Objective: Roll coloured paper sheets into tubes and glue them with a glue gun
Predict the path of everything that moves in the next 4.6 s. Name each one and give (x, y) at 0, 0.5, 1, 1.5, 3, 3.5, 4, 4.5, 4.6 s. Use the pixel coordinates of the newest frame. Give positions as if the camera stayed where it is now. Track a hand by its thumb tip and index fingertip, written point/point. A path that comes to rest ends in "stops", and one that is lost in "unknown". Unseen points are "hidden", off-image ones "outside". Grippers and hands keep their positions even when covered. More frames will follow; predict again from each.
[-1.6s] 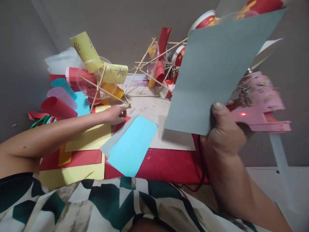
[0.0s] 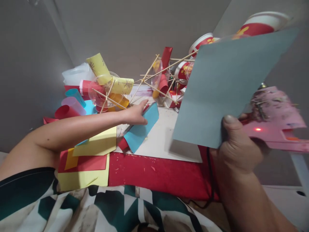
grey-blue paper sheet: (222, 92) (220, 92) (216, 93) (194, 106) (147, 133) (148, 126) (144, 129) (147, 135) (148, 135)
pink glue gun: (271, 124) (274, 124) (271, 122) (250, 119) (187, 133) (186, 136) stops
stack of blue, grey and red paper pieces: (142, 129) (148, 122) (156, 110) stops
left hand: (145, 123)/(147, 100) (146, 113)/(139, 97) (155, 96)/(151, 94) (154, 105)/(153, 91) (139, 127)/(139, 123) (137, 123)/(140, 119) (139, 123)/(141, 118) (134, 129)/(142, 123) (133, 130)/(143, 125)
right hand: (224, 117)/(243, 117) (225, 116)/(245, 116) (223, 116)/(240, 116) (212, 116)/(219, 115) (182, 139)/(181, 123) (159, 132)/(161, 144) (155, 125)/(160, 136) (157, 129)/(161, 135) (157, 129)/(162, 135)

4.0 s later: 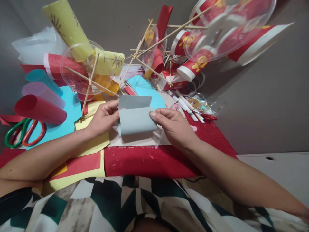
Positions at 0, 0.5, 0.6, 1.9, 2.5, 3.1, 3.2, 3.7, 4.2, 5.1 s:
grey-blue paper sheet: (137, 118) (141, 124) (142, 125) (142, 124) (141, 124) (135, 117) (134, 117) (130, 117) stops
left hand: (131, 112)/(132, 106) (125, 119)/(135, 112) (125, 120)/(136, 114) (136, 124)/(127, 125) (132, 121)/(129, 125) (127, 118)/(128, 115) (127, 118)/(128, 116) (126, 121)/(127, 119) (124, 124)/(123, 123) (125, 123)/(126, 121)
right hand: (149, 112)/(154, 124) (152, 117)/(156, 123) (152, 117)/(157, 123) (155, 118)/(152, 118) (149, 124)/(150, 116) (134, 118)/(130, 117) (134, 119)/(131, 119) (132, 120)/(129, 119) (132, 118)/(128, 120) (134, 120)/(130, 119)

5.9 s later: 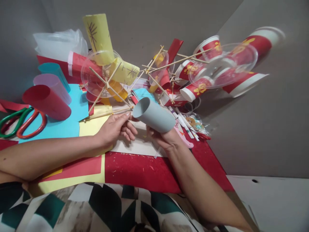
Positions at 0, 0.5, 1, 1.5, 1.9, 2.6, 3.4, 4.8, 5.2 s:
grey-blue paper sheet: (154, 116) (168, 110) (166, 113) (149, 125) (146, 124) (141, 128) (142, 129) (148, 121) (155, 115)
left hand: (136, 114)/(137, 126) outside (149, 188)/(140, 170) (140, 120)/(134, 126) (139, 122)/(134, 127) (132, 133)/(130, 134) (131, 135)/(130, 137) (136, 122)/(132, 128) (130, 108)/(133, 118)
right hand: (149, 121)/(150, 121) (156, 119)/(158, 121) (156, 120)/(157, 122) (145, 128)/(143, 123) (144, 127)/(144, 126) (143, 131)/(144, 131) (143, 133)/(147, 136) (147, 127)/(148, 125) (150, 124)/(152, 124)

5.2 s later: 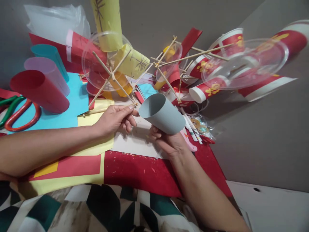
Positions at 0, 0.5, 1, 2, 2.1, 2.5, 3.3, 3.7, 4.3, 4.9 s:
grey-blue paper sheet: (162, 115) (159, 123) (159, 134) (155, 154) (155, 155) (155, 154) (148, 121) (147, 120) (148, 117) (145, 121)
left hand: (135, 105)/(137, 116) (144, 116)/(140, 125) (138, 123)/(140, 129) (139, 149)/(150, 142) (138, 150)/(151, 141) (136, 146)/(150, 140) (139, 126)/(139, 126) (136, 126)/(138, 122) (134, 124)/(136, 124) (138, 127)/(139, 127)
right hand: (156, 123)/(158, 124) (156, 116)/(151, 112) (154, 128)/(152, 125) (159, 144)/(152, 139) (160, 144)/(152, 140) (159, 142)/(153, 138) (151, 127)/(150, 131) (148, 128)/(149, 133) (149, 129)/(148, 132) (145, 131)/(146, 135)

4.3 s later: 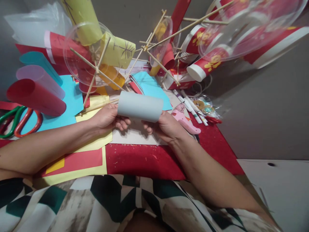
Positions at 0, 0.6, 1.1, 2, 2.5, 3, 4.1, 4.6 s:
grey-blue paper sheet: (141, 106) (139, 111) (142, 115) (155, 127) (157, 128) (147, 127) (144, 121) (142, 124)
left hand: (129, 115)/(130, 115) (133, 118)/(134, 117) (135, 120)/(137, 117) (135, 123)/(137, 121) (135, 120)/(141, 120) (134, 121)/(131, 127) (138, 120)/(134, 125) (137, 125)/(132, 126)
right hand: (142, 118)/(143, 121) (139, 121)/(142, 125) (144, 124)/(138, 121) (154, 120)/(152, 116) (155, 120)/(151, 117) (149, 118)/(147, 115) (148, 120)/(145, 116) (146, 123)/(144, 118)

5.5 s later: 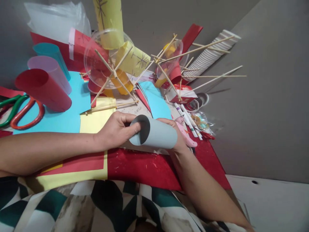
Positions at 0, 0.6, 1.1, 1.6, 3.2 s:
grey-blue paper sheet: (154, 132) (152, 132) (151, 127) (147, 126) (148, 123)

